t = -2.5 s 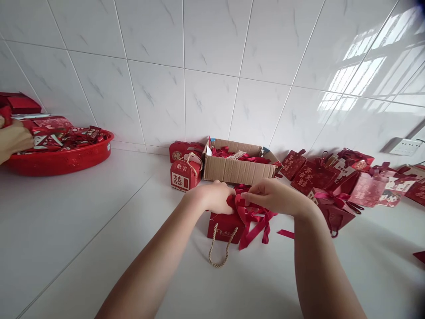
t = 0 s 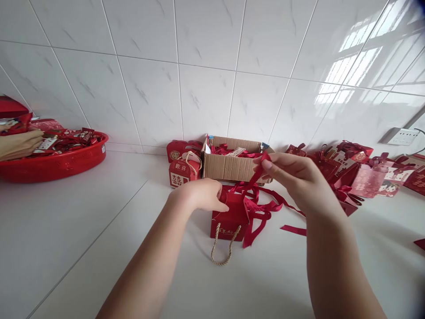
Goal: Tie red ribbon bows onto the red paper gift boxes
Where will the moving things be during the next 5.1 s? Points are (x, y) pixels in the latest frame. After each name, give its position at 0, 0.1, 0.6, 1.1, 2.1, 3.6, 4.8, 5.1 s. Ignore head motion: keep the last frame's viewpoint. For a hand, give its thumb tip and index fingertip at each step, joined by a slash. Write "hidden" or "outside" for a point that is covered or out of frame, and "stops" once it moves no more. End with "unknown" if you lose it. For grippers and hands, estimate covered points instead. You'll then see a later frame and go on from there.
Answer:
red gift box with gold rope handle: (229, 220) (229, 220) (227, 219) (227, 219) (227, 221) (227, 219) (221, 218) (220, 217)
red satin ribbon: (251, 186) (259, 180) (308, 191) (242, 204) (237, 213) (207, 182) (222, 195) (222, 191)
left hand: (228, 211)/(214, 204) (225, 210)/(215, 204) (216, 203)/(206, 207) (215, 201)/(205, 209) (214, 204)/(204, 209) (165, 123)/(163, 126) (208, 201)/(207, 200) (204, 203)/(209, 200)
right hand: (265, 164)/(253, 166) (280, 159)/(268, 158) (396, 134)/(374, 129) (227, 190)/(236, 190) (221, 197)/(227, 195) (250, 201)/(245, 197) (238, 195)/(240, 198) (232, 190)/(235, 192)

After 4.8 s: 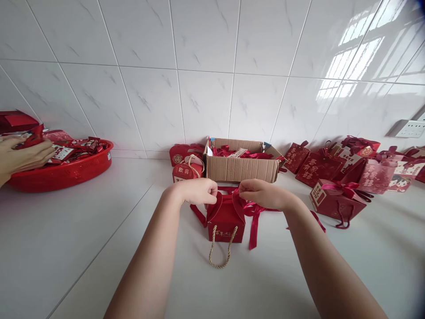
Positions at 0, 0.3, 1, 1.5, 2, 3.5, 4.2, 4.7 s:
left hand: (212, 204)/(211, 202) (208, 206)/(213, 202) (206, 206)/(213, 205) (204, 206)/(213, 205) (213, 205)/(211, 205) (224, 178)/(201, 189) (208, 147)/(195, 165) (209, 148)/(212, 159)
right hand: (241, 196)/(244, 199) (236, 191)/(239, 194) (238, 195)/(240, 193) (244, 203)/(235, 204) (240, 197)/(238, 200) (237, 188)/(259, 194) (259, 168)/(258, 183) (258, 174)/(255, 172)

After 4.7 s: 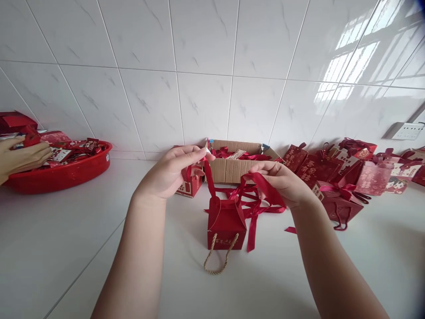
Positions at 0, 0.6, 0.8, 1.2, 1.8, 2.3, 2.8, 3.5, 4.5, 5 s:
left hand: (206, 150)/(209, 161) (202, 141)/(212, 140) (213, 148)/(211, 135) (209, 144)/(209, 133) (212, 141)/(213, 148) (209, 139)/(210, 147) (222, 164)/(209, 148) (212, 161)/(220, 135) (225, 142)/(210, 145) (220, 138)/(216, 142)
right hand: (255, 177)/(252, 174) (254, 160)/(258, 163) (255, 161)/(256, 162) (255, 160)/(257, 164) (256, 151)/(255, 157) (266, 148)/(264, 155) stops

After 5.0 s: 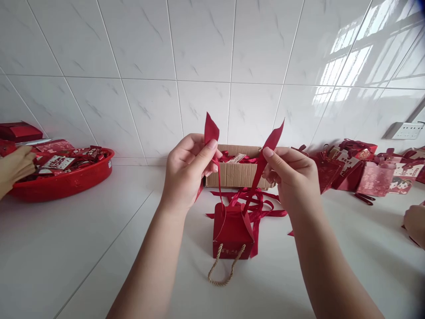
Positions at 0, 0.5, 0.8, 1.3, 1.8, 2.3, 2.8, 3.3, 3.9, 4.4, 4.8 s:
red gift box with gold rope handle: (233, 233) (230, 237) (232, 241) (236, 246) (235, 250) (230, 248) (228, 236) (227, 233) (227, 233) (227, 242) (229, 246)
red satin ribbon: (232, 207) (229, 211) (231, 214) (237, 218) (237, 220) (228, 220) (227, 212) (226, 209) (227, 210) (227, 216) (230, 218)
left hand: (220, 144)/(216, 147) (206, 139)/(206, 142) (207, 138)/(205, 143) (208, 139)/(207, 153) (222, 146)/(217, 158) (211, 139)/(207, 155) (200, 135)/(197, 145) (201, 136)/(199, 144) (202, 135)/(199, 145) stops
right hand: (267, 151)/(266, 159) (270, 152)/(269, 157) (271, 150)/(268, 160) (280, 149)/(276, 163) (279, 148)/(275, 162) (279, 149)/(273, 160) (280, 146)/(275, 157) (270, 149)/(266, 157) (274, 148)/(270, 156) (276, 148)/(273, 158) (278, 148)/(274, 158)

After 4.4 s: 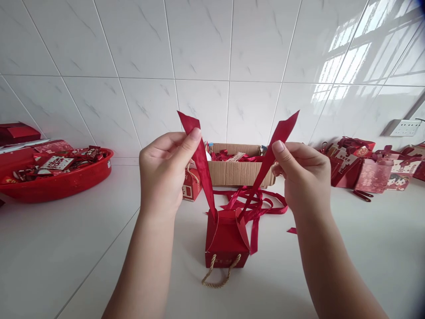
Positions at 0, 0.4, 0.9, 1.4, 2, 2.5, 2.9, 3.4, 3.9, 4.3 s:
red satin ribbon: (226, 214) (229, 216) (228, 212) (227, 211) (228, 210) (231, 182) (234, 180) (234, 180) (227, 189) (224, 191)
left hand: (199, 133)/(198, 143) (202, 134)/(200, 144) (205, 133)/(201, 146) (204, 134)/(202, 143) (216, 139)/(218, 138) (245, 164)/(235, 150) (243, 167)/(232, 163) (242, 167)/(230, 169) (230, 185)/(240, 166) (222, 177)/(231, 165)
right hand: (275, 145)/(272, 155) (276, 144)/(273, 155) (275, 145)/(271, 156) (271, 146)/(267, 155) (264, 149)/(260, 155) (244, 170)/(242, 179) (245, 163)/(257, 191) (246, 167)/(237, 167) (243, 180)/(230, 185) (243, 183)/(224, 189)

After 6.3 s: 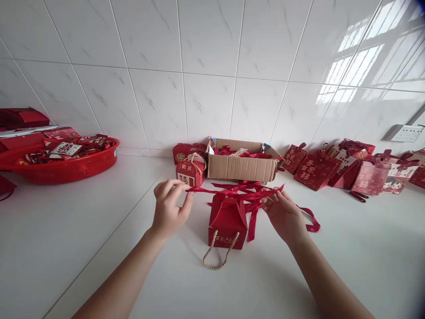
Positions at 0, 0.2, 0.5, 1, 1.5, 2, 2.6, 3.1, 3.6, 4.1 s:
red satin ribbon: (231, 194) (232, 198) (234, 197) (231, 200) (230, 203) (230, 205) stops
left hand: (189, 193)/(192, 192) (191, 191)/(192, 191) (195, 192)/(196, 191) (183, 195)/(181, 201) (188, 197)/(186, 201) (188, 198)/(184, 202) (189, 199)/(184, 202) (189, 199)/(183, 203) (189, 199)/(184, 203) (187, 197)/(180, 202)
right hand: (277, 191)/(275, 191) (279, 192)/(278, 190) (281, 192)/(280, 189) (280, 193)/(277, 190) (277, 196)/(276, 195) (277, 198)/(279, 198) (278, 199)/(277, 197) (279, 199)/(279, 198) (280, 201)/(282, 200) (286, 201)/(287, 199)

